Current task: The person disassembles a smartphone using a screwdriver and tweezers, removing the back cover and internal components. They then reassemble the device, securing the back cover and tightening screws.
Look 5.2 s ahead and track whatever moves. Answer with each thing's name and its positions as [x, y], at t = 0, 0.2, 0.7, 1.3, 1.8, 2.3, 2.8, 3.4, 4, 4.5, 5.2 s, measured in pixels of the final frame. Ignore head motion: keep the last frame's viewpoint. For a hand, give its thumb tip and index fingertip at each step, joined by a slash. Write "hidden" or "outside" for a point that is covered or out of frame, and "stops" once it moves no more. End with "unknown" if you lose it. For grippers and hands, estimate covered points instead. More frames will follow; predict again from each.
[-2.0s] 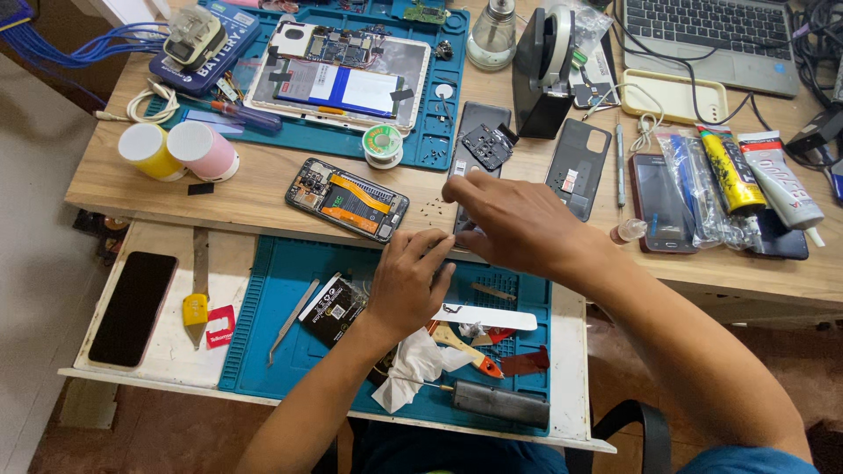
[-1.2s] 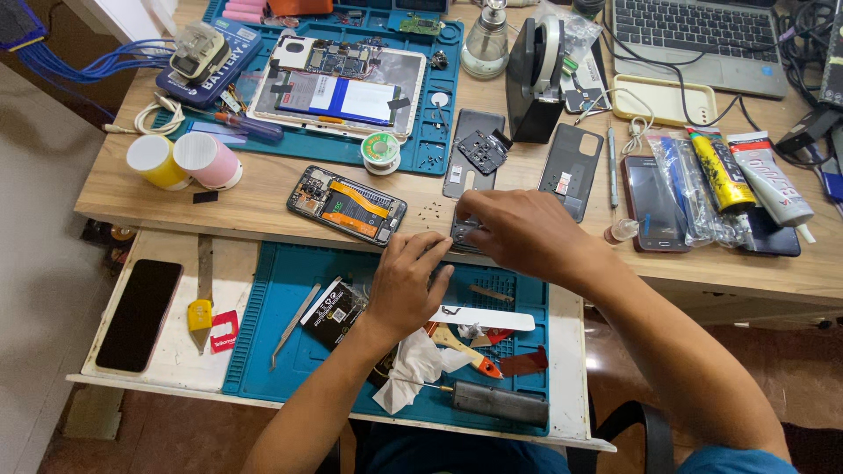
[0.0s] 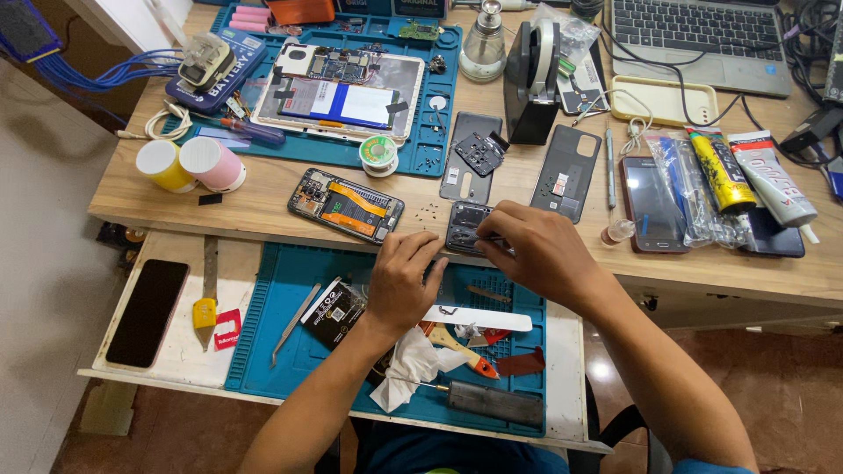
silver precision screwdriver with red cap: [495, 240] [493, 240] [485, 241] hidden hidden [471, 234] [499, 250] [522, 260] [529, 240] [626, 305] [609, 306]
left hand: [445, 260]/[444, 244] [444, 260]/[447, 243] [443, 259]/[445, 242] [444, 260]/[445, 243] [444, 260]/[444, 243] [442, 260]/[444, 244] [453, 255]/[450, 238] [455, 240]/[452, 235] [457, 232]/[453, 232] [545, 188]/[548, 176] [482, 242]/[488, 205]
right hand: [486, 243]/[483, 238] [485, 245]/[482, 240] [482, 246]/[477, 241] [474, 246]/[467, 245] [455, 238]/[436, 220] [476, 240]/[461, 230] [506, 255]/[500, 248] [512, 259]/[509, 254] [522, 241]/[526, 235] [631, 312]/[638, 309] [613, 317]/[624, 321]

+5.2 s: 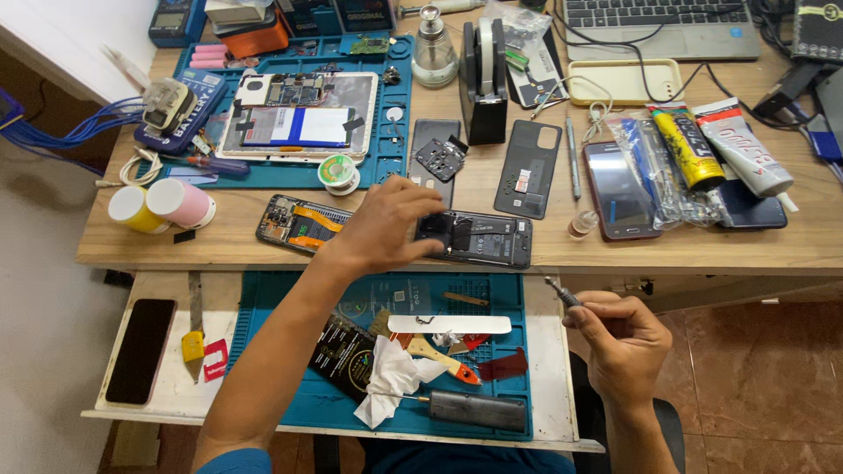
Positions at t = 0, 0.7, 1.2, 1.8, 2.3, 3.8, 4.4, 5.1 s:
silver precision screwdriver with red cap: [570, 302] [474, 208] [475, 203] [476, 200] [478, 201] [456, 220] [460, 214] [488, 210]
left hand: [441, 249]/[445, 210] [432, 260]/[433, 236] [429, 261]/[427, 233] [428, 261]/[429, 232] [430, 261]/[430, 236] [418, 268]/[424, 238] [419, 268]/[424, 236] [430, 252]/[431, 232]
right hand: [574, 312]/[587, 316] [475, 215]/[468, 199] [474, 203]/[467, 193] [475, 199]/[466, 191] [479, 201]/[470, 192] [446, 253]/[442, 217] [440, 239]/[438, 212] [469, 217]/[463, 209]

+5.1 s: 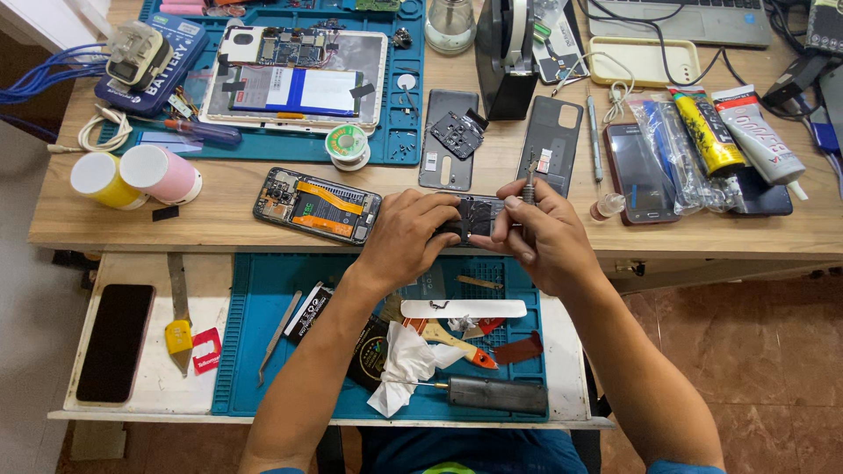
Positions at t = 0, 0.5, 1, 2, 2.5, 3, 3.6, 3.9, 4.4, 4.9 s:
silver precision screwdriver with red cap: [529, 194] [529, 192] [528, 192] [542, 207] [606, 100] [608, 80] [491, 218] [485, 218] hidden hidden
small dark camera lens cover: hidden hidden hidden hidden [569, 133] [545, 135] stops
left hand: [458, 236]/[459, 215] [458, 236]/[458, 215] [459, 236]/[455, 213] [468, 233]/[466, 211] [453, 247]/[451, 219] [427, 238]/[430, 218] [430, 249]/[439, 230] stops
right hand: [509, 201]/[501, 192] [513, 196]/[503, 185] [516, 195]/[502, 187] [514, 213]/[514, 199] [583, 132]/[583, 115] [594, 97]/[608, 73] [483, 223]/[478, 215] [479, 224]/[477, 218] [465, 216]/[457, 213] [468, 213]/[458, 211]

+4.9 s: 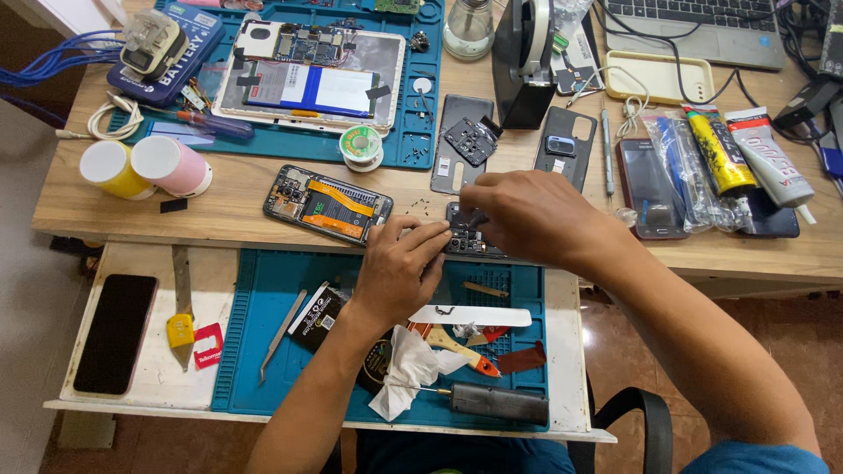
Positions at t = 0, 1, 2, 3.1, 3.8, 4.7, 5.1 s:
silver precision screwdriver with red cap: hidden hidden hidden [499, 225] [508, 225] [511, 237] [504, 241]
left hand: [440, 254]/[451, 235] [444, 256]/[453, 237] [443, 257]/[453, 237] [456, 257]/[451, 232] [454, 257]/[451, 236] [446, 250]/[445, 247] [451, 258]/[450, 254]
right hand: [484, 222]/[474, 219] [472, 220]/[451, 197] [469, 227]/[462, 191] [487, 236]/[483, 222] [497, 227]/[491, 223] [496, 239]/[491, 236] [490, 247]/[489, 245]

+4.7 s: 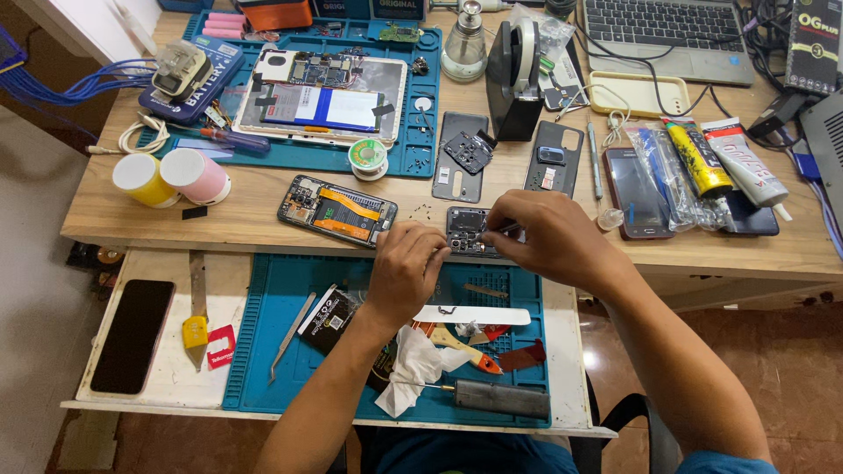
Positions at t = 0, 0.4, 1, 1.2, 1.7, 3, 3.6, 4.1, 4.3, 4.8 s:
silver precision screwdriver with red cap: [506, 230] [500, 234] hidden hidden hidden hidden hidden [534, 218] [573, 209] [716, 236]
left hand: [447, 248]/[446, 245] [452, 255]/[451, 252] [453, 255]/[452, 250] [452, 256]/[452, 253] [454, 256]/[452, 254] [455, 255]/[453, 254] [456, 253]/[454, 253] [453, 221]/[462, 219] [488, 207]/[495, 204] [546, 171]/[546, 173]
right hand: [492, 233]/[487, 230] [487, 240]/[487, 238] [451, 242]/[452, 223] [458, 248]/[452, 217] [472, 231]/[457, 218] [477, 239]/[472, 219] [486, 240]/[475, 225] [530, 225]/[526, 214] [570, 212]/[570, 204] [699, 235]/[718, 237]

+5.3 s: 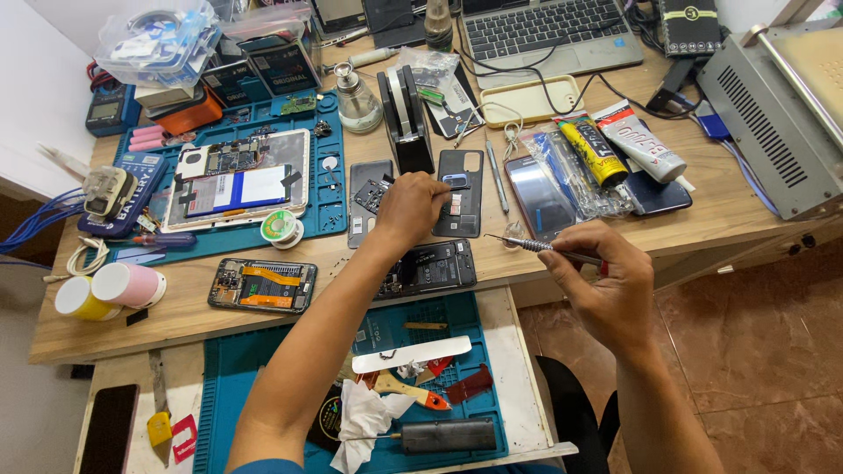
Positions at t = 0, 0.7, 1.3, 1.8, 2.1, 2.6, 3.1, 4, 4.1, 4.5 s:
opened black smartphone with exposed black battery: [425, 269] [425, 269] [425, 269] [422, 268] [422, 271] [361, 349] [360, 342] [399, 309] [387, 312] [383, 323]
silver precision screwdriver with red cap: [548, 249] [543, 230] [552, 227] [548, 267] [517, 286] [430, 261] [398, 256] stops
left hand: [444, 194]/[449, 190] [460, 195]/[466, 187] [463, 208]/[456, 204] [424, 298]/[418, 238] [410, 303]/[410, 239] [339, 394]/[342, 315] [330, 388]/[324, 308] [298, 325]/[366, 277] [297, 319]/[364, 279] [310, 308]/[381, 298]
right hand: [544, 248]/[555, 246] [535, 226]/[548, 226] [549, 224]/[563, 226] [548, 267]/[565, 264] [514, 286]/[531, 281] [428, 261]/[440, 268] [400, 280]/[409, 270] [424, 335]/[441, 302] [417, 348]/[428, 322] [415, 365]/[414, 357]

